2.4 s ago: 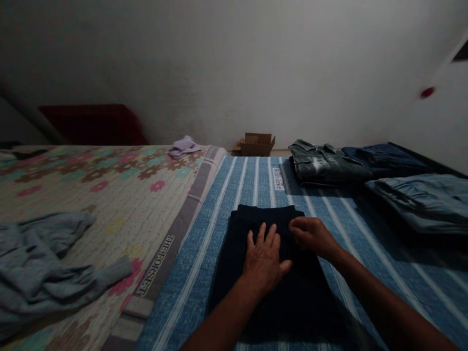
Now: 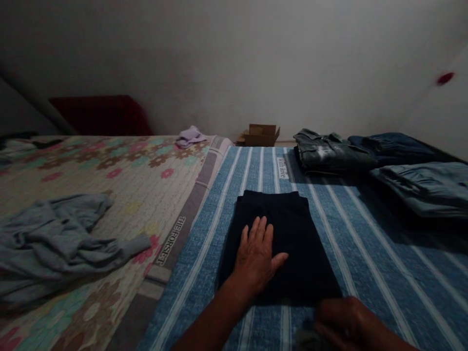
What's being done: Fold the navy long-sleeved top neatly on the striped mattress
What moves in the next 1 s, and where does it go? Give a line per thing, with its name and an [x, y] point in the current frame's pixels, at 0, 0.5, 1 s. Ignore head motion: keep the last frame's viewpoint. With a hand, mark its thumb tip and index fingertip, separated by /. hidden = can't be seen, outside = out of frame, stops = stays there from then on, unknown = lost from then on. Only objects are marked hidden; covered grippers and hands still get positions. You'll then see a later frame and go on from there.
left hand: [284, 253]/[273, 227] [284, 264]/[269, 235] [262, 273]/[254, 249]

